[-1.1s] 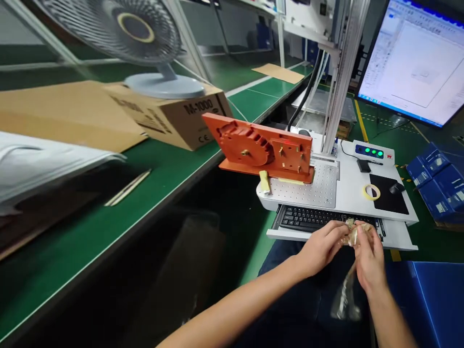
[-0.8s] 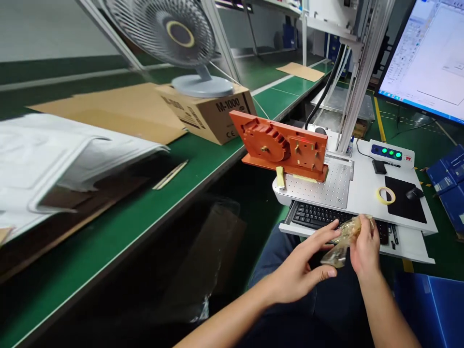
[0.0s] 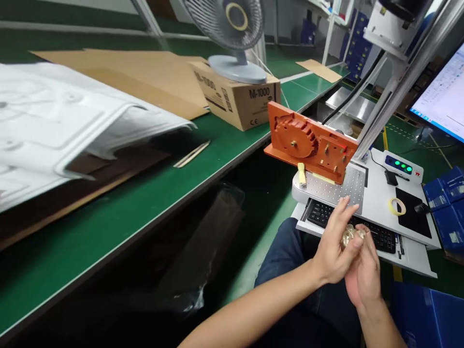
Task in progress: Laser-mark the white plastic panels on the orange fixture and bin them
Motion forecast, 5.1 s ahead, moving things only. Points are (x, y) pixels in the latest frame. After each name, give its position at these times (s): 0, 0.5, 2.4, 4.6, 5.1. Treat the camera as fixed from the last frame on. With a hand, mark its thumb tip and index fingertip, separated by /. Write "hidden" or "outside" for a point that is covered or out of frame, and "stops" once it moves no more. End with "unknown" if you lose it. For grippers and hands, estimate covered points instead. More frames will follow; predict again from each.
clear packing tape strip: (352, 236) (285, 206) outside hidden hidden
blue corrugated plastic box: (429, 317) (429, 317) hidden outside outside
left hand: (364, 246)/(362, 211) (288, 198)/(297, 196) unknown
right hand: (360, 232)/(357, 228) (353, 252)/(352, 247) unknown

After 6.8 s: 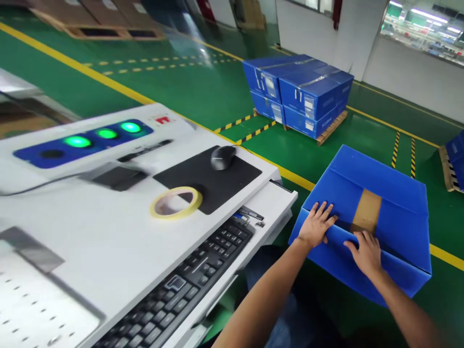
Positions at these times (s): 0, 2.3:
blue corrugated plastic box: (366, 222) (361, 213)
right hand: (349, 238)/(355, 232) (366, 157)/(375, 156)

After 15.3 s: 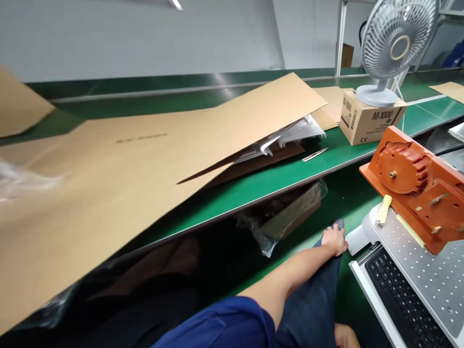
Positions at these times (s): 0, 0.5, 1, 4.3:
left hand: (348, 244)/(342, 234) (354, 248)/(349, 240) (351, 246)/(346, 236) (348, 276)/(344, 253)

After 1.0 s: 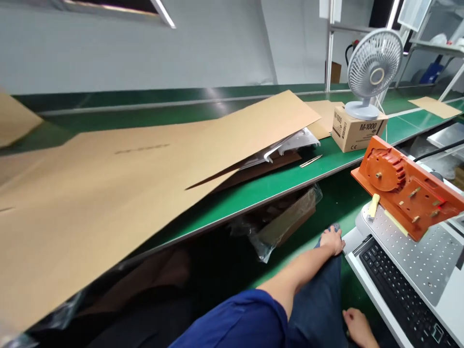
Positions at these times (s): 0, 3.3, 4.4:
left hand: (345, 240)/(340, 232) (343, 267)/(339, 247) (380, 302)/(381, 318)
right hand: (340, 308)/(342, 310) outside outside

